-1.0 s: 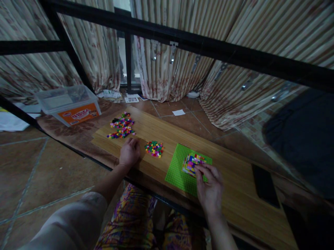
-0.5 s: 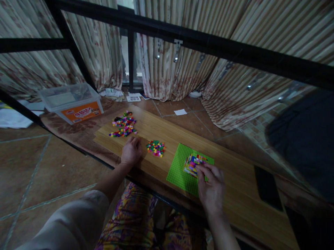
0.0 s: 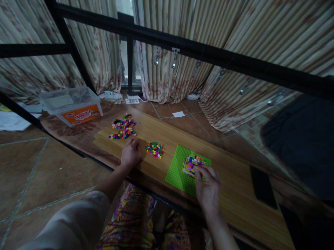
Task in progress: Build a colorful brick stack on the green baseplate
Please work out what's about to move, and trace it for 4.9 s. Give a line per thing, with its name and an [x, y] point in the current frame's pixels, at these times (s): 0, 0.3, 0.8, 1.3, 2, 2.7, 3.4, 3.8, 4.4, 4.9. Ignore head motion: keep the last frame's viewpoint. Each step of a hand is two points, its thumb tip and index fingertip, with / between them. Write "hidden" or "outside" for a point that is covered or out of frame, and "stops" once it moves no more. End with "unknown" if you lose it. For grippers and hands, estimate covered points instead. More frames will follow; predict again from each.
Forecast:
small magenta brick: hidden hidden hidden hidden hidden hidden [158, 150] [156, 149] [198, 172] [196, 167]
right hand: [196, 170]/[193, 168] [193, 182]/[190, 175] [165, 167]/[162, 165] [162, 150]/[159, 149] [161, 150]/[157, 149] [159, 151]/[157, 150] [159, 152]/[158, 151] [157, 151]/[154, 151] [201, 176]/[198, 173] [199, 171]/[197, 169]

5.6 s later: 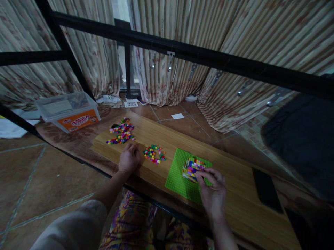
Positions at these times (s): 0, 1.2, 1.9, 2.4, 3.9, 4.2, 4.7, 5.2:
small light pink brick: hidden hidden hidden [155, 163] [188, 170] stops
right hand: [198, 175]/[196, 174] [197, 169]/[202, 164] [159, 171]/[158, 168] [157, 164]/[154, 164] [191, 173]/[189, 170] [190, 172]/[190, 171] [192, 171]/[190, 168] [191, 174]/[192, 170]

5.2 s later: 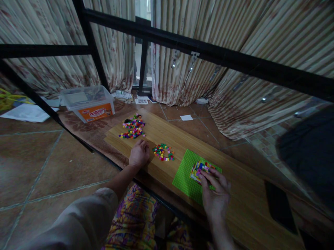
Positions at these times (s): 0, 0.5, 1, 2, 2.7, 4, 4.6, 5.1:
small purple brick: hidden hidden hidden hidden hidden hidden [170, 161] [184, 166]
right hand: [201, 176]/[201, 172] [199, 176]/[199, 172] [205, 177]/[203, 173] [204, 179]/[200, 173] [206, 183]/[202, 171] [174, 164]/[172, 164] [172, 162]/[170, 163] [186, 170]/[182, 167]

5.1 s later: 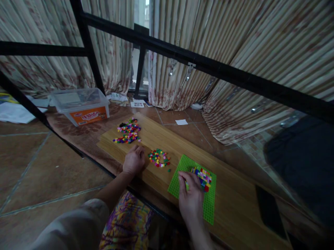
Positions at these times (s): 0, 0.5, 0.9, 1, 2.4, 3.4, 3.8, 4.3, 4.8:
small purple brick: [180, 173] [194, 180] [194, 178] [194, 177] [178, 180] [200, 177] [199, 177] [194, 177] [194, 177]
right hand: [182, 177]/[177, 175] [197, 183]/[195, 179] [196, 182]/[194, 178] [196, 183]/[193, 178] [180, 185]/[175, 181] [205, 183]/[201, 177] [201, 184]/[199, 179] [197, 181]/[194, 178] [196, 182]/[194, 177]

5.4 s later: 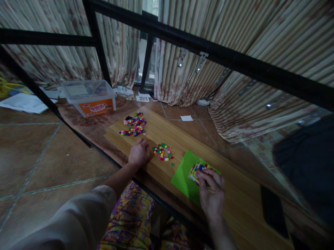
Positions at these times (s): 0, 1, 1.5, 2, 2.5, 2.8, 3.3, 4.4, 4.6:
small purple brick: [198, 172] [182, 184] [197, 178] [196, 171] [199, 173] [199, 173] [199, 173] hidden hidden
right hand: [201, 177]/[197, 173] [183, 186]/[184, 182] [198, 185]/[194, 180] [200, 176]/[195, 173] [199, 175]/[199, 174] [201, 178]/[198, 175] [202, 177]/[199, 174] [171, 168]/[168, 165] [175, 167]/[174, 163]

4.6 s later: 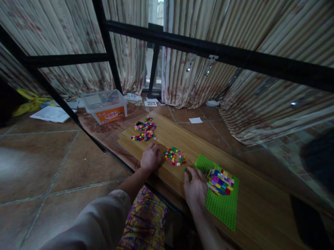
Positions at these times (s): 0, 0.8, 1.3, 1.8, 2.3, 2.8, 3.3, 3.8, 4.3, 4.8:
small red brick: hidden [184, 164] [185, 175] [225, 197] [227, 187] [228, 191] stops
right hand: [188, 172]/[187, 168] [187, 164]/[182, 163] [189, 178]/[183, 176] [232, 204]/[225, 198] [235, 192]/[228, 186] [206, 191]/[200, 186] [182, 169]/[178, 168] [173, 160]/[171, 156] [175, 156]/[172, 155] [180, 160]/[175, 159]

